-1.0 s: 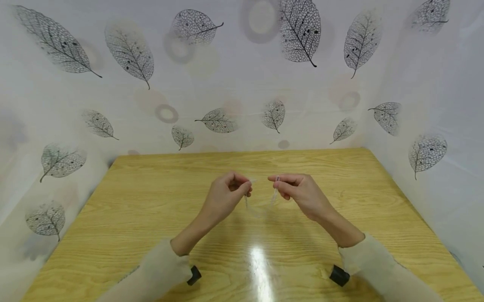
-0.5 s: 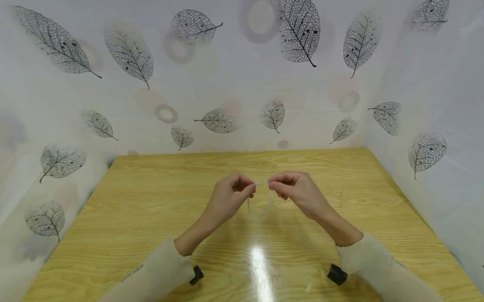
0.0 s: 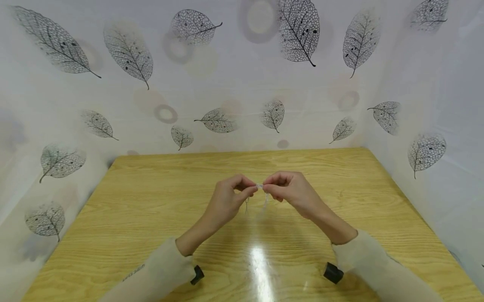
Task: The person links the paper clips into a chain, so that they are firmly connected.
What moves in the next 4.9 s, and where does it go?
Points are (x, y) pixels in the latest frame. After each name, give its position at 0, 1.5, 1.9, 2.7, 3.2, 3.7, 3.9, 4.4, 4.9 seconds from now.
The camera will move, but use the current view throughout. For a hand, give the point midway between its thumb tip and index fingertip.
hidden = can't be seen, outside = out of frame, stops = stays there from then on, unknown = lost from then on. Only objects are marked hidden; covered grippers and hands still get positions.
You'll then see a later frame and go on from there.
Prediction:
pale paper clip chain: (257, 200) (263, 195) (263, 198) (261, 199) (261, 193) (259, 191) stops
left hand: (256, 189) (254, 186) (253, 191) (252, 190) (252, 182) (250, 178) stops
right hand: (264, 188) (274, 188) (275, 192) (271, 190) (268, 181) (264, 178) stops

